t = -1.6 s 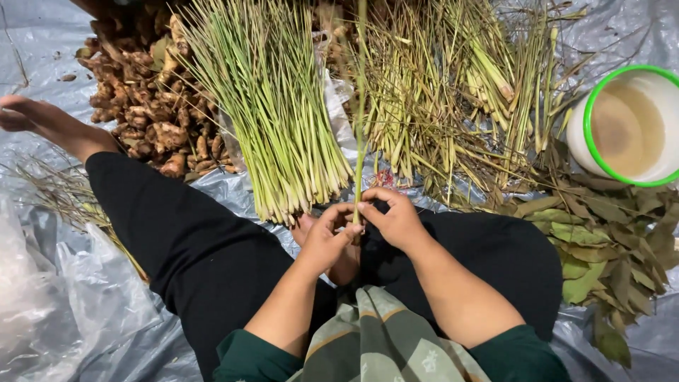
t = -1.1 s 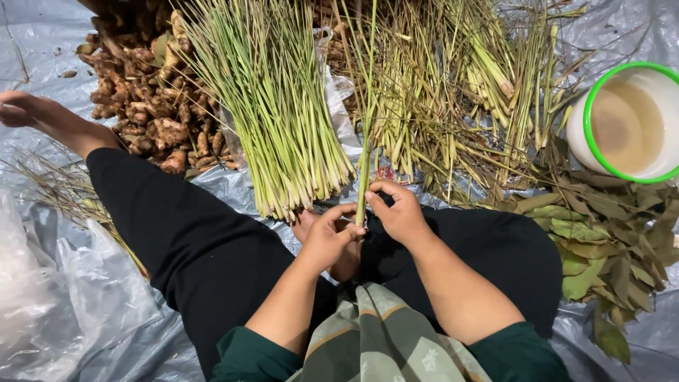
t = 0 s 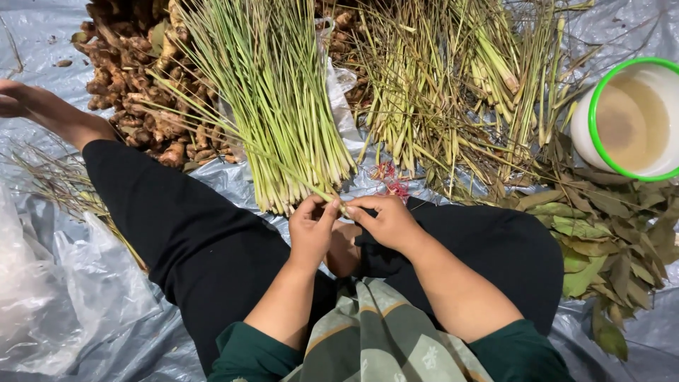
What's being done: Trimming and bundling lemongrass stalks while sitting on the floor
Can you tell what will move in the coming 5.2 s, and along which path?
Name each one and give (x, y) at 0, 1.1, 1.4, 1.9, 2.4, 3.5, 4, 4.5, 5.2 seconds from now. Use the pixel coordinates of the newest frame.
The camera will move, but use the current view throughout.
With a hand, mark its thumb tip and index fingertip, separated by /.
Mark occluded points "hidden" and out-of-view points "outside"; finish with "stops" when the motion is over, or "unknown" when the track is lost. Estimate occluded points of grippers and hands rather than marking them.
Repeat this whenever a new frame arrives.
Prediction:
slender lemongrass stalk: (253, 150) (232, 172) (234, 179) (254, 248) (216, 196) (220, 195) (228, 177) (238, 151) (233, 207)
black cloth: (368, 240) (371, 236) (368, 239) (360, 224) (428, 172) hidden (424, 177) (372, 242) (371, 216)
left hand: (338, 201)/(336, 204) (334, 202)/(332, 204) (336, 203)/(335, 204) (339, 206)/(340, 204) (305, 197)/(299, 187) (328, 206)/(316, 199) (327, 207)/(307, 180) (339, 210)/(316, 180) (343, 212)/(333, 202)
right hand: (351, 213)/(345, 209) (355, 200)/(348, 200) (353, 199)/(350, 201) (373, 181)/(369, 192) (446, 143)/(463, 139) (348, 203)/(341, 203) (455, 151)/(442, 150) (351, 211)/(346, 205) (383, 179)/(377, 186)

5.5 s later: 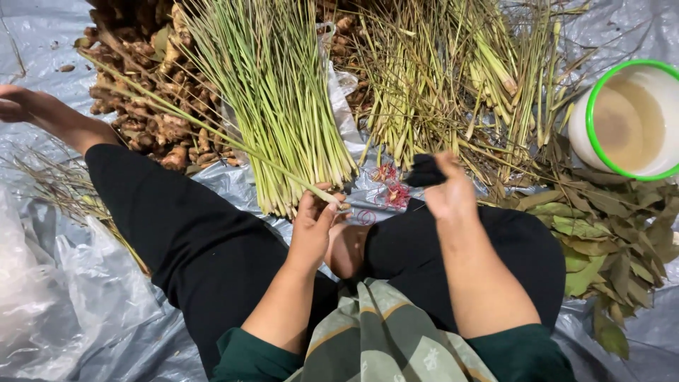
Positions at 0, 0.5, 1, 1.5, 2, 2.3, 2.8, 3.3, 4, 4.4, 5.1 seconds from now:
slender lemongrass stalk: (230, 140) (279, 170) (258, 127) (387, 101) (442, 120) (440, 125) (434, 123) (437, 123) (436, 142) (421, 182) (430, 186)
black cloth: (424, 171) (367, 206) (356, 189) (340, 203) (342, 211) (357, 202) (353, 204) (356, 204) (386, 183) (422, 162) (543, 141)
left hand: (332, 205)/(328, 184) (347, 214)/(346, 205) (322, 200)/(320, 184) (342, 216)/(341, 210) (349, 219)/(345, 221) (366, 219)/(367, 224) (355, 221)/(358, 228) (362, 223)/(357, 235) (373, 225)/(368, 232) (367, 232)/(358, 253) (312, 232)/(309, 244)
right hand: (440, 153)/(440, 148) (373, 191)/(366, 173) (374, 184)/(372, 180) (349, 209)/(352, 189) (355, 209)/(353, 194) (380, 190)/(369, 192) (359, 195)/(362, 216) (361, 189)/(368, 213) (397, 174)/(395, 194) (435, 152)/(427, 173) (566, 146)/(548, 141)

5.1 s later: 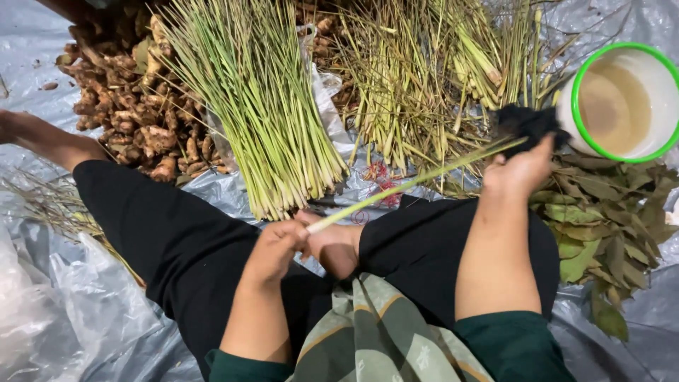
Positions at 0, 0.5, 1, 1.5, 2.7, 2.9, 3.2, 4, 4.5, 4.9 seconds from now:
slender lemongrass stalk: (417, 180) (291, 119) (301, 116) (344, 120) (385, 119) (412, 141) (412, 140) (425, 201) (232, 130) hidden
black cloth: (527, 127) (380, 176) (381, 183) (335, 211) (350, 205) (385, 185) (377, 196) (506, 154) (506, 145) (492, 153)
left hand: (303, 235)/(301, 246) (293, 210)/(299, 232) (299, 218)/(307, 237) (331, 217)/(333, 243) (346, 224)/(348, 237) (355, 227)/(349, 248) (368, 240)/(364, 222) (352, 255)/(357, 255) (270, 187)/(255, 173) (264, 180)/(257, 168)
right hand: (549, 131)/(532, 127) (441, 156)/(391, 147) (407, 160)/(373, 156) (347, 209)/(346, 212) (360, 183)/(355, 194) (397, 153)/(390, 167) (386, 169)/(377, 179) (540, 137)/(528, 137) (526, 141)/(512, 128) (520, 136)/(505, 131)

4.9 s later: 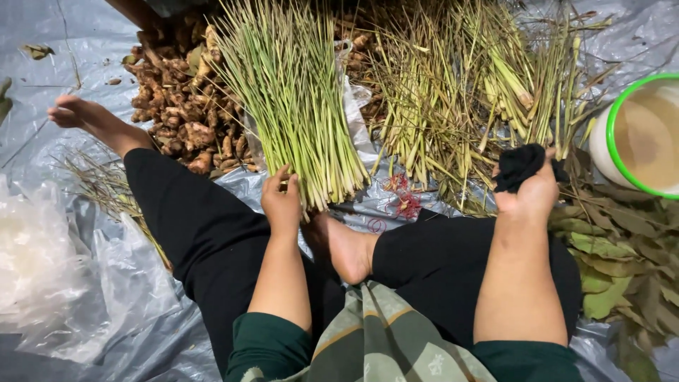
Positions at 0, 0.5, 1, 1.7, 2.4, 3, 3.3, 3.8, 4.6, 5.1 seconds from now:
thick forked lemongrass stalk: (509, 74) (509, 74) (509, 74) (516, 69) (542, 55) (637, 57) (370, 152) (267, 150) (291, 158) (267, 159)
black cloth: (523, 167) (595, 173) (529, 179) (540, 152) (553, 119) (566, 189) (492, 200) (394, 215) (371, 239) (368, 235)
left hand: (294, 178)/(288, 166) (372, 225)/(373, 209) (371, 235)/(378, 222) (363, 235)/(372, 228) (366, 235)/(374, 229) (372, 231)/(379, 225) (392, 217)/(400, 208) (338, 200)/(336, 183) (345, 199)/(347, 181) (332, 197)/(331, 188)
right hand: (554, 151)/(537, 145) (652, 155)/(660, 150) (536, 145)/(530, 147) (522, 111)/(522, 105) (574, 87)/(581, 84) (613, 180)/(622, 174) (415, 247)/(403, 247) (374, 214)/(372, 195) (362, 204)/(362, 206) (358, 207)/(358, 208)

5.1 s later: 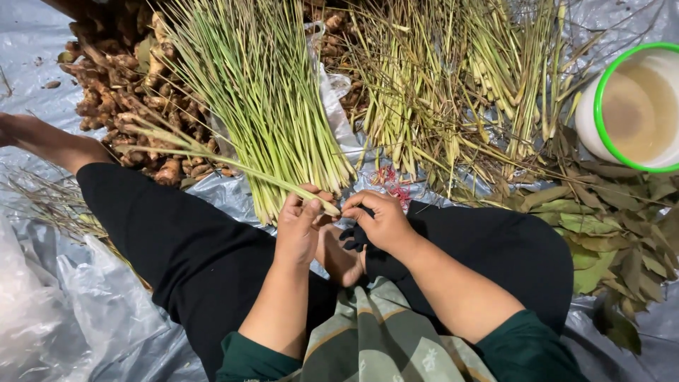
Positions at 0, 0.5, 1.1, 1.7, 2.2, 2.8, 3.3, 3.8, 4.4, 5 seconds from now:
thick forked lemongrass stalk: (244, 168) (215, 148) (242, 160) (185, 190) (233, 189) (245, 192) (238, 168) (248, 195) (217, 210) (290, 142)
black cloth: (354, 237) (454, 160) (352, 228) (364, 235) (361, 222) (361, 227) (360, 236) (359, 229) (405, 195) (367, 195)
left hand: (315, 199)/(314, 189) (297, 190)/(283, 167) (321, 197)/(315, 178) (256, 190)/(256, 176) (323, 202)/(314, 186) (339, 211)/(330, 197) (319, 199)/(313, 195) (302, 194)/(298, 196) (261, 197)/(254, 196) (314, 201)/(314, 188)
right hand: (343, 209)/(343, 210) (472, 127)/(504, 127) (341, 210)/(342, 209) (367, 199)/(366, 213) (348, 211)/(355, 190) (344, 220)/(346, 216) (349, 208)/(349, 203) (361, 193)/(363, 192) (428, 157)/(436, 161) (382, 179)/(378, 162)

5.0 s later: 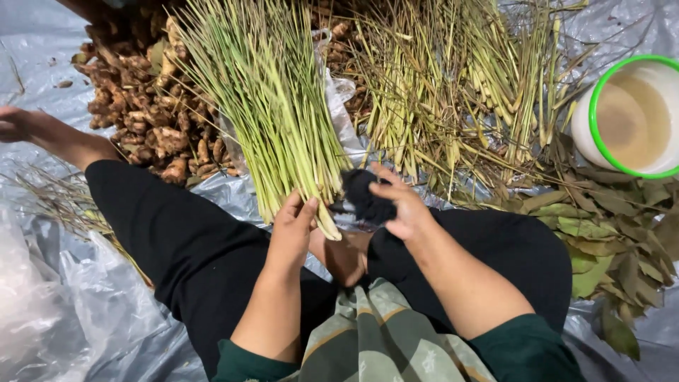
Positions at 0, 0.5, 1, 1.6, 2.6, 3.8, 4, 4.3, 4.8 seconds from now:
thick forked lemongrass stalk: (292, 143) (285, 131) (289, 137) (292, 156) (317, 140) (363, 135) (361, 136) (323, 136) (297, 147)
black cloth: (367, 196) (354, 238) (349, 241) (350, 227) (366, 217) (384, 214) (384, 216) (378, 214) (374, 217)
left hand: (314, 201)/(314, 189) (332, 204)/(327, 199) (338, 212)/(336, 204) (325, 208)/(328, 202) (345, 214)/(339, 215) (356, 226)/(356, 208) (357, 230)/(356, 210) (359, 228)/(353, 208) (361, 222)/(352, 210)
right hand: (382, 180)/(377, 164) (353, 210)/(336, 195) (347, 209)/(346, 225) (340, 218)/(340, 210) (347, 206)/(353, 200) (373, 190)/(372, 189) (370, 193)/(368, 193) (355, 212)/(360, 189) (358, 199)/(359, 192)

